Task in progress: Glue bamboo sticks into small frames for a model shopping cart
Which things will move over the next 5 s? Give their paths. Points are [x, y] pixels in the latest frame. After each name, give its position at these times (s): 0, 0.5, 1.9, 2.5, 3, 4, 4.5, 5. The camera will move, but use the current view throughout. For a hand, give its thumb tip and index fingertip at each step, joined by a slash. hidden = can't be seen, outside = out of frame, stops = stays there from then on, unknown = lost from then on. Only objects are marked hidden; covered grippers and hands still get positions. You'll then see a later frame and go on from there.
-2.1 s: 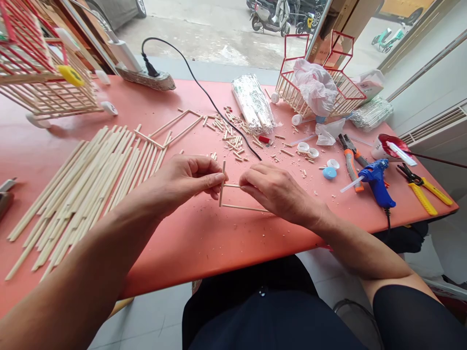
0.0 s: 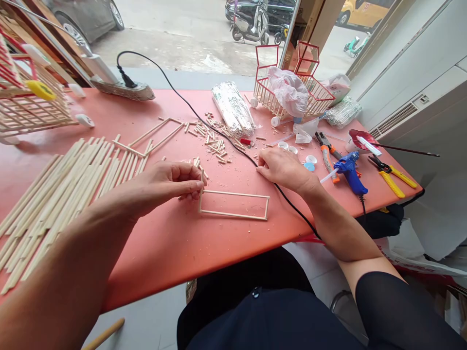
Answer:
rectangular bamboo stick frame: [233, 204] [236, 206] [240, 213] [239, 211] [241, 205] [246, 208] stops
left hand: [209, 187]/[202, 190] [210, 187]/[204, 192] [215, 196]/[209, 196] [213, 194]/[208, 194] [220, 198]/[213, 196] [224, 201]/[215, 201] [225, 203]/[217, 203] [225, 205]/[218, 204]
right hand: [261, 166]/[261, 168] [290, 147]/[287, 154] [211, 161]/[205, 162] [201, 154]/[202, 158] [239, 195]/[243, 207] [247, 203]/[249, 211] stops

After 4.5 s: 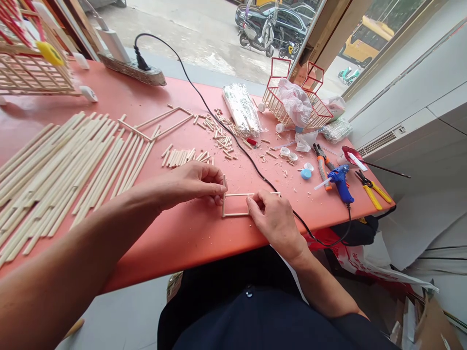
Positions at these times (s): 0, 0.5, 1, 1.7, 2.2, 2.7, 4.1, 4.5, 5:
rectangular bamboo stick frame: [250, 204] [251, 205] [252, 205] [248, 205] [250, 204] [252, 198] [254, 195] stops
short bamboo stick: [250, 204] [249, 204] [244, 195] [238, 183] stops
left hand: [233, 196]/[223, 196] [233, 197]/[224, 196] [233, 197]/[225, 196] [235, 195]/[227, 195] [236, 192]/[227, 197] [238, 184]/[231, 192] [246, 180]/[237, 183] [244, 176]/[236, 184] [248, 177]/[240, 177]
right hand: [250, 199]/[251, 208] [249, 199]/[250, 208] [252, 171]/[254, 175] [235, 196]/[241, 197] [238, 192]/[244, 197] [240, 186]/[245, 190] [245, 179]/[249, 185] stops

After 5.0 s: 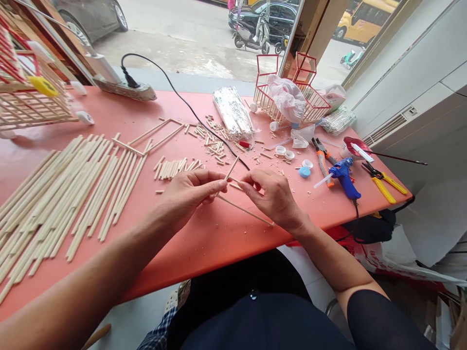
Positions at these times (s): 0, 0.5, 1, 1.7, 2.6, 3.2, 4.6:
blue hot glue gun: [343, 176] [343, 176] [343, 176] [343, 176] [343, 176] [343, 175] [372, 170]
left hand: [235, 182]/[230, 182] [236, 182]/[231, 183] [240, 173]/[232, 168] [257, 176]/[255, 181] [264, 181]/[262, 183] [255, 184]/[253, 181] [255, 190]/[258, 194]
right hand: [237, 183]/[244, 189] [238, 184]/[243, 189] [250, 183]/[250, 190] [249, 188]/[252, 192] [266, 171]/[264, 172] [334, 176]/[340, 170] [373, 180]/[338, 191]

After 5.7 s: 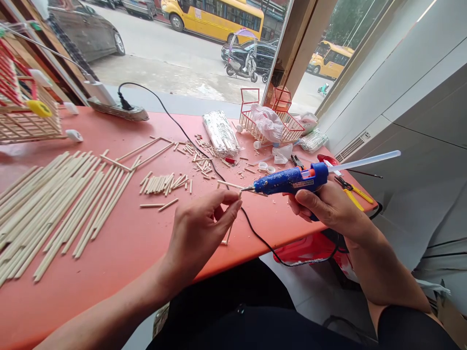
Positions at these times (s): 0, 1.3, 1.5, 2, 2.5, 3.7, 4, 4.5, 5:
blue hot glue gun: [296, 183] [295, 182] [295, 182] [295, 184] [303, 182] [311, 183] stops
right hand: [292, 190]/[299, 211] [292, 191]/[294, 202] [291, 191]/[295, 201] [290, 193]/[299, 207] [291, 195]/[291, 202] [312, 188]/[312, 173] [285, 187]/[277, 191] [250, 188]/[267, 208] [252, 189]/[267, 207]

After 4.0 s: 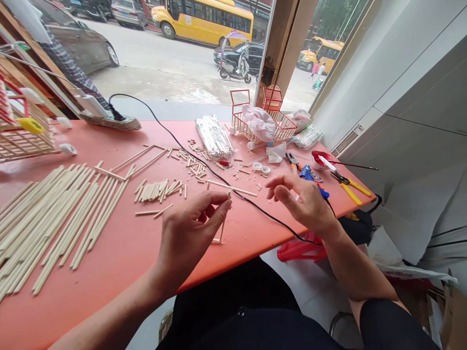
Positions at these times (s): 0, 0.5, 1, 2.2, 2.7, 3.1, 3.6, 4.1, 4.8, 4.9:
rectangular bamboo stick frame: [217, 213] [218, 214] [218, 215] [215, 214] [213, 210] [207, 204] [217, 199] [217, 201] [221, 199] [221, 199]
left hand: [226, 202]/[229, 205] [228, 203]/[233, 205] [228, 202]/[233, 204] [227, 201]/[231, 204] [203, 180]/[214, 175] [203, 179]/[206, 178] [197, 182]/[197, 184] [202, 189]/[199, 199] [202, 192]/[201, 199] [203, 193]/[201, 199]
right hand: [274, 185]/[270, 190] [241, 188]/[258, 207] [242, 190]/[258, 207] [238, 189]/[253, 205] [238, 185]/[253, 198] [221, 168]/[235, 180] [210, 186]/[215, 191] [209, 191]/[213, 199] stops

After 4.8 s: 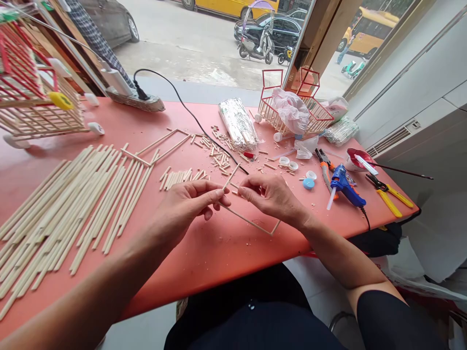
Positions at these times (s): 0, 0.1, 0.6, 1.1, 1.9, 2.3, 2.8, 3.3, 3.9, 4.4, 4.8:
right hand: [239, 190]/[241, 198] [239, 190]/[241, 198] [240, 190]/[242, 198] [238, 191]/[240, 198] [239, 193]/[240, 200] [239, 192]/[240, 199] [240, 191]/[241, 197] [242, 192]/[241, 197] [241, 194]/[242, 199] [253, 176]/[250, 190] [243, 196]/[245, 197]

